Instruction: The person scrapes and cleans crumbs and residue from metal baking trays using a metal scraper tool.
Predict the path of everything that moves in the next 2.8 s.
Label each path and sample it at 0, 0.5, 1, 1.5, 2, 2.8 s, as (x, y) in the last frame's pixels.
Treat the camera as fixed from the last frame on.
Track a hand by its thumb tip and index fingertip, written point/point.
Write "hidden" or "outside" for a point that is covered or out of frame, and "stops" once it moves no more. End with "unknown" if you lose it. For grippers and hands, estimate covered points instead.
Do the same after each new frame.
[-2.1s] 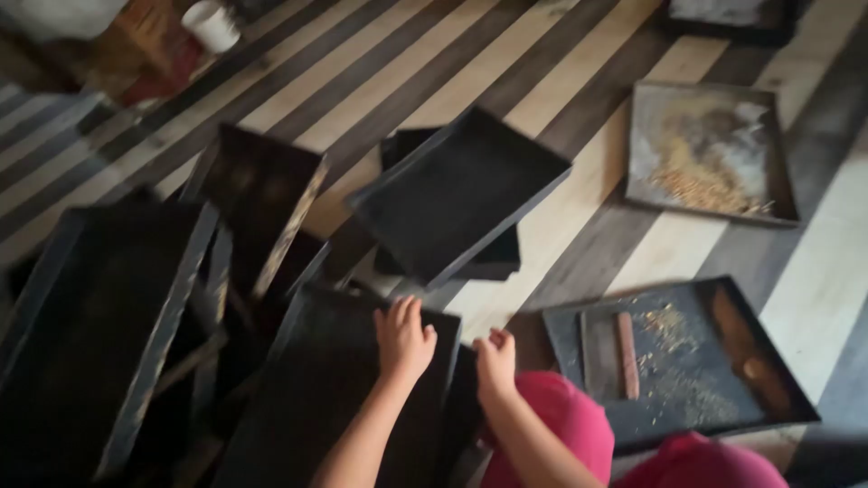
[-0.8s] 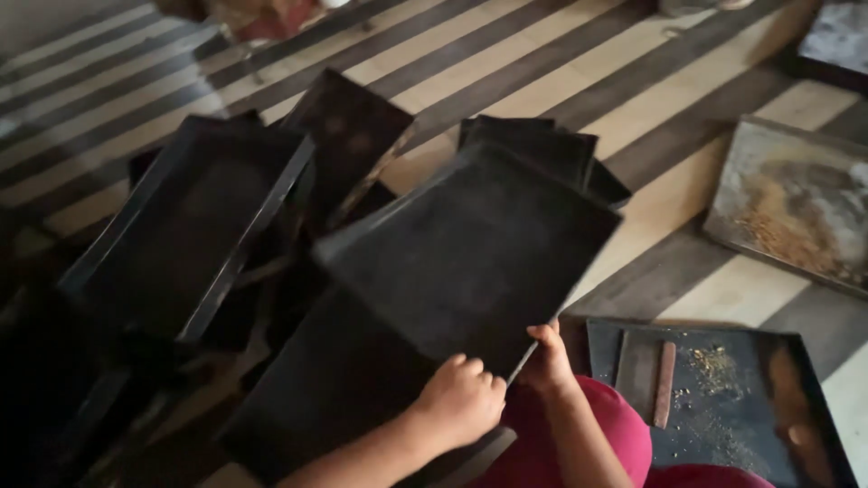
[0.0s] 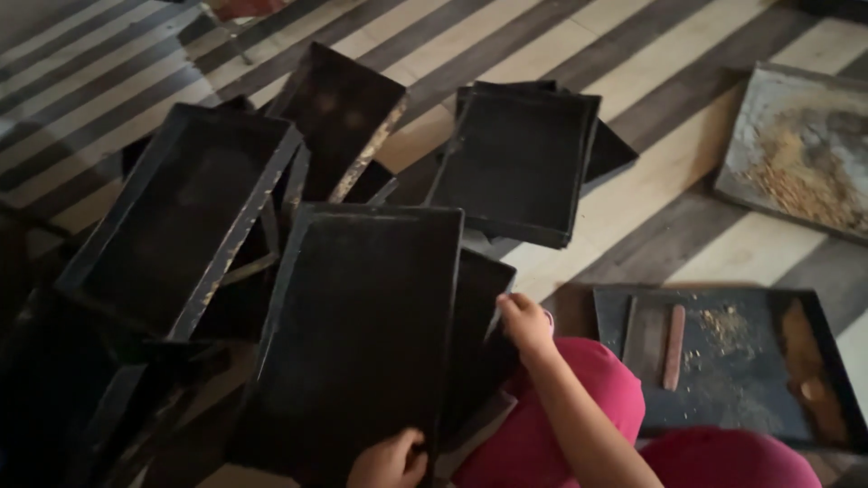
black metal baking tray: (355, 339) (346, 264) (346, 264) (346, 264) (346, 264) hidden
black metal baking tray: (515, 163) (515, 163) (528, 154) (664, 118) (656, 7) (342, 329)
left hand: (425, 461)/(420, 445) (534, 319)/(532, 304) (520, 245)/(520, 240) (627, 195)/(621, 169) (585, 104)/(541, 12) (397, 480)/(388, 477)
right hand: (496, 300)/(496, 305) (696, 345)/(689, 344) (761, 361)/(750, 354) (760, 350)/(753, 345) (779, 320)/(776, 322) (728, 316)/(731, 312)

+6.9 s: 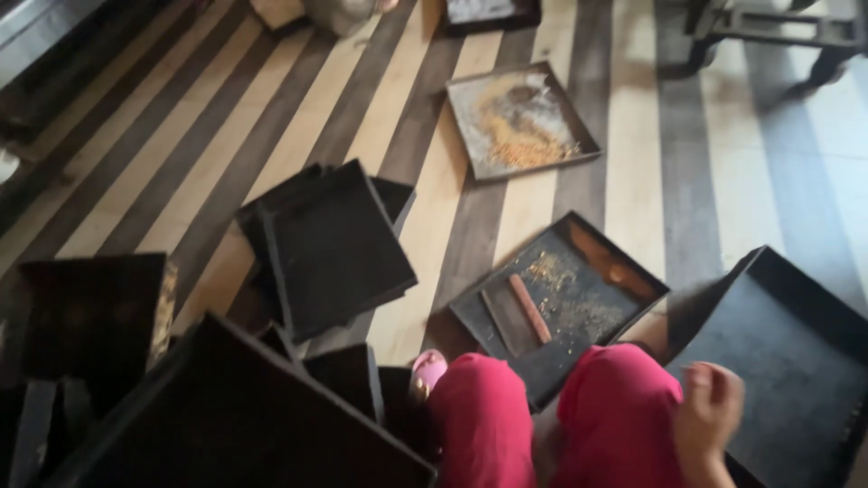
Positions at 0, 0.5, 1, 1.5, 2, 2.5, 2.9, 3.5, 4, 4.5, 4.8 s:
right hand: (697, 371)/(695, 371) (546, 350)/(530, 351) (560, 292)/(545, 299) (559, 303)/(540, 305) (568, 305)/(546, 305) (559, 307)/(539, 306) (560, 313)/(540, 315) (560, 316)/(538, 313) (564, 313)/(543, 307) stops

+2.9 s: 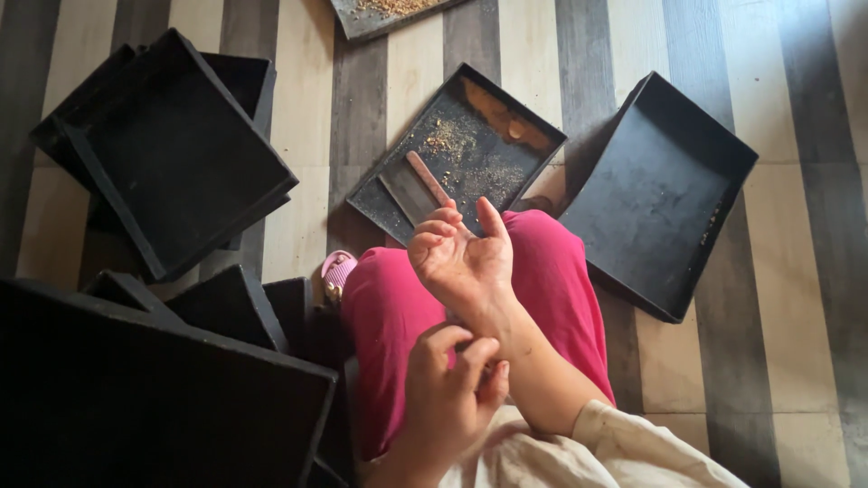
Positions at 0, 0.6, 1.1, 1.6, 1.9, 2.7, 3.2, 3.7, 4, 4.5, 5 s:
left hand: (503, 366)/(485, 338) (485, 337)/(472, 331) (484, 337)/(473, 333) (488, 336)/(476, 331) (486, 337)/(475, 328) (487, 338)/(473, 337) (484, 344)/(470, 340) stops

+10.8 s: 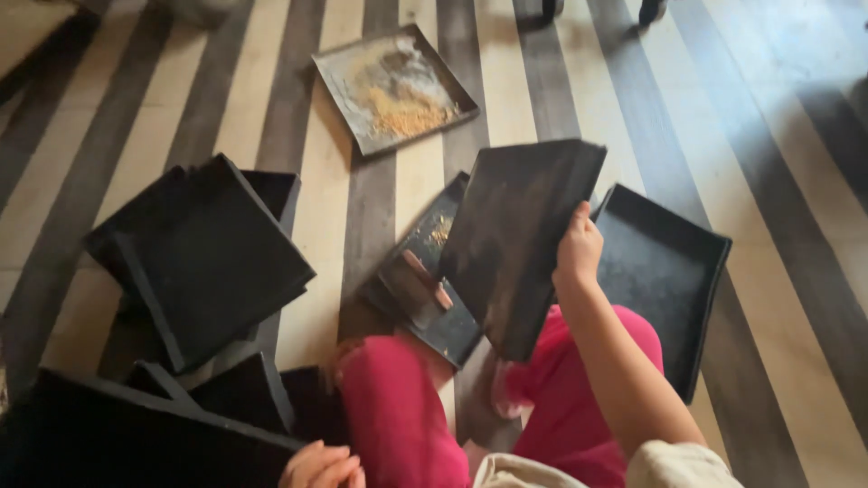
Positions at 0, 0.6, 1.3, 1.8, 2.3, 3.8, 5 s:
black baking tray with bent rim: (518, 241) (494, 222) (493, 207) (500, 205) (491, 190) (466, 183) (460, 262)
metal scraper with wooden handle: (415, 287) (415, 287) (415, 287) (415, 287) (415, 287) (507, 369) (505, 236)
left hand: (360, 464)/(353, 462) (513, 314)/(484, 261) (479, 282)/(450, 245) (474, 266)/(447, 235) (476, 261)/(444, 227) (459, 243)/(431, 205) (429, 275)/(407, 245)
right hand: (585, 204)/(557, 217) (524, 211)/(520, 232) (496, 198)/(490, 219) (498, 186)/(494, 208) (495, 182)/(494, 203) (518, 365)/(521, 362) (531, 257)/(522, 252)

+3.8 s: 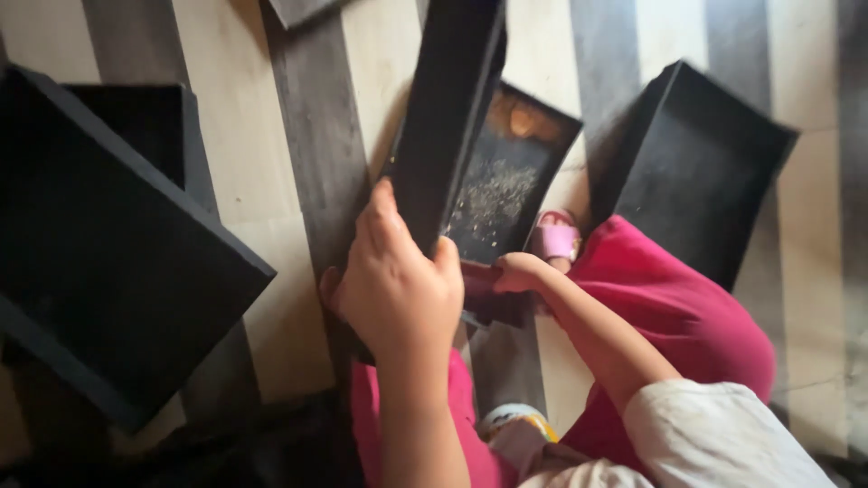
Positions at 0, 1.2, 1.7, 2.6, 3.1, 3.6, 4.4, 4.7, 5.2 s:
black baking tray with bent rim: (445, 122) (434, 226) (452, 201) (456, 241) (463, 237) (440, 237) (445, 235) (444, 223) (449, 223)
metal scraper with wooden handle: (486, 291) (502, 175) (446, 329) (399, 208) (411, 192) (449, 197) (440, 295) (490, 250) (449, 341)
left hand: (439, 239)/(381, 182) (387, 254)/(345, 213) (393, 235)/(356, 189) (385, 247)/(357, 211) (385, 269)/(363, 213) (372, 280)/(348, 228) (393, 265)/(341, 230) (405, 262)/(354, 221) (407, 263)/(353, 218)
right hand: (500, 291)/(501, 283) (540, 205)/(524, 193) (487, 332)/(471, 314) (458, 248)/(428, 219) (453, 218)/(433, 185) (482, 223)/(466, 200) (488, 321)/(465, 284) (496, 273)/(487, 264) (500, 358)/(477, 328)

